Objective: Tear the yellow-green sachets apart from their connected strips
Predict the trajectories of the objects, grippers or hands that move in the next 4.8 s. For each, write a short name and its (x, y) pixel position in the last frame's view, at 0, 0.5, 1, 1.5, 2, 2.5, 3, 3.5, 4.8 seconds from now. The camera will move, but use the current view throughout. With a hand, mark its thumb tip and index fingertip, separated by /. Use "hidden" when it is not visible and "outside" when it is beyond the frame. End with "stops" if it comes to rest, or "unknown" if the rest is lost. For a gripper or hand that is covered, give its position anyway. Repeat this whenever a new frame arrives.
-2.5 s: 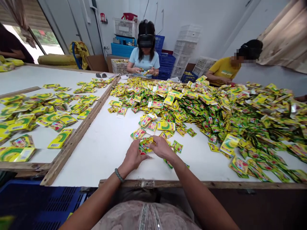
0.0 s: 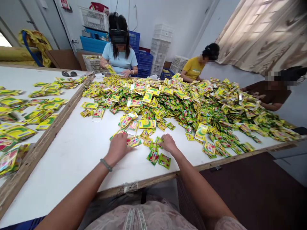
yellow-green printed pouch: (133, 141) (126, 151) (127, 153) (123, 158) (124, 158) (126, 153) (124, 158) (124, 161) (124, 161)
small yellow-green sachets: (157, 142) (157, 137) (147, 141) (138, 142) (137, 146) (136, 142) (133, 145) (133, 147) hidden
left hand: (132, 145)/(127, 138) (120, 143)/(127, 138) (134, 152)/(122, 147) (127, 149)/(126, 150) (127, 149)/(128, 150) (127, 145)/(128, 146) (125, 149)/(127, 147) (128, 151)/(129, 147) (125, 150)/(129, 146)
right hand: (158, 142)/(161, 140) (156, 137)/(157, 135) (146, 142)/(150, 142) (139, 140)/(141, 138) (137, 145)/(138, 142) (137, 140)/(143, 143) (132, 143)/(134, 145) (134, 149)/(133, 147) (130, 150)/(133, 156)

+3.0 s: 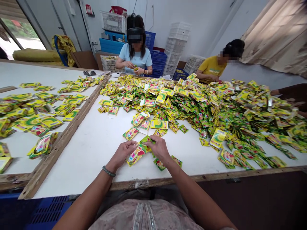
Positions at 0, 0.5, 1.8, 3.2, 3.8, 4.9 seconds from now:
yellow-green printed pouch: (136, 155) (136, 157) (136, 157) (42, 145) stops
small yellow-green sachets: hidden hidden hidden (156, 151) (147, 144) (146, 145)
left hand: (138, 146)/(139, 144) (141, 148)/(141, 145) (138, 147)/(141, 144) (101, 130)/(98, 131) (148, 146)/(146, 145) (147, 143)/(145, 142)
right hand: (144, 141)/(146, 143) (146, 147)/(144, 145) (142, 147)/(145, 154) (160, 137)/(154, 133) (157, 138)/(154, 136) (149, 143)/(149, 139)

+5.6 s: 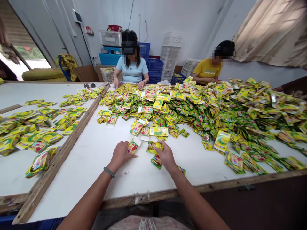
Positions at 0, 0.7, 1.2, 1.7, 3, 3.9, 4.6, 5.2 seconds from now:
yellow-green printed pouch: (133, 146) (135, 159) (133, 160) hidden hidden hidden hidden hidden
yellow-green printed pouch: (159, 132) (159, 132) (159, 132) (157, 131) (140, 159) (141, 157) (140, 159) (141, 163)
small green sachet: (157, 162) (157, 162) (157, 162) (157, 162) (157, 162) (158, 153) (149, 148) (149, 153)
small yellow-green sachets: (154, 148) (144, 147) hidden hidden hidden hidden hidden hidden
left hand: (137, 154)/(130, 146) (139, 155)/(139, 151) (137, 154)/(138, 150) unknown
right hand: (154, 145)/(154, 143) (143, 147)/(142, 141) (141, 150)/(139, 141) (162, 137)/(159, 126) (151, 150)/(152, 150) (157, 155)/(159, 154) (152, 148)/(154, 148) (150, 152)/(154, 153)

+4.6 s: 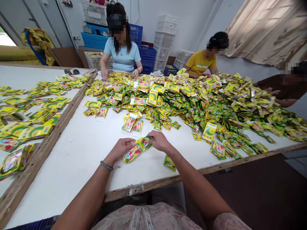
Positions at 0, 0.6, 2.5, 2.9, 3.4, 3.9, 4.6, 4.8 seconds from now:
yellow-green printed pouch: (133, 152) (134, 156) (36, 141) hidden hidden hidden hidden hidden
yellow-green printed pouch: (129, 123) (129, 123) (129, 123) (132, 120) (131, 138) (133, 138) (138, 149) (137, 150)
right hand: (146, 141)/(147, 141) (143, 145)/(147, 146) (155, 127)/(154, 129) (155, 128)/(151, 126) (153, 123)/(152, 120) (165, 128)/(165, 126) (152, 140)/(146, 138) (149, 139)/(144, 137)

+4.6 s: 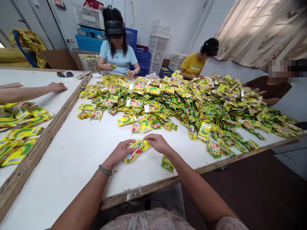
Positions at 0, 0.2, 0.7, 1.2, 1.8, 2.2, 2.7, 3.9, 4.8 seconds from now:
yellow-green printed pouch: (134, 152) (133, 153) (133, 154) (129, 149) (130, 153) (131, 152) (131, 152) hidden hidden
yellow-green printed pouch: (145, 125) (145, 125) (145, 125) (145, 125) (145, 125) (145, 125) (145, 125) (144, 124) (138, 146)
left hand: (137, 148)/(139, 142) (137, 148)/(139, 143) (137, 149)/(138, 144) (132, 145)/(130, 140) (136, 148)/(137, 143) (136, 148)/(138, 142) (137, 148)/(138, 141) (95, 133)/(91, 131) (142, 146)/(139, 141)
right hand: (148, 142)/(142, 140) (145, 140)/(140, 139) (143, 140)/(141, 136) (150, 145)/(144, 141) (141, 143)/(142, 143) (139, 141)/(140, 139) (139, 142)/(137, 137) (144, 130)/(147, 123) (163, 139)/(159, 134)

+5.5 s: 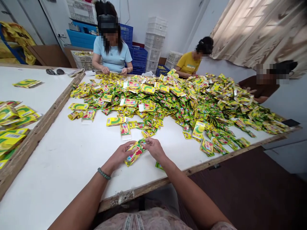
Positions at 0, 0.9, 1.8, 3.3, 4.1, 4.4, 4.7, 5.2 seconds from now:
yellow-green printed pouch: (125, 130) (125, 130) (125, 130) (125, 130) (126, 146) (126, 148) (129, 156) (131, 159)
small yellow sachet: hidden hidden hidden hidden (147, 146) (146, 147) (140, 148) (143, 150)
left hand: (138, 150)/(139, 143) (135, 147)/(135, 141) (135, 149)/(136, 141) (73, 138)/(65, 133) (118, 148)/(127, 140) (124, 156)/(121, 145) (132, 153)/(131, 149) (133, 155)/(135, 147)
right hand: (142, 143)/(144, 145) (140, 138)/(140, 137) (139, 141)/(140, 138) (137, 132)/(131, 125) (147, 145)/(147, 141) (147, 146)/(148, 142) (141, 145)/(141, 144) (139, 150)/(139, 148)

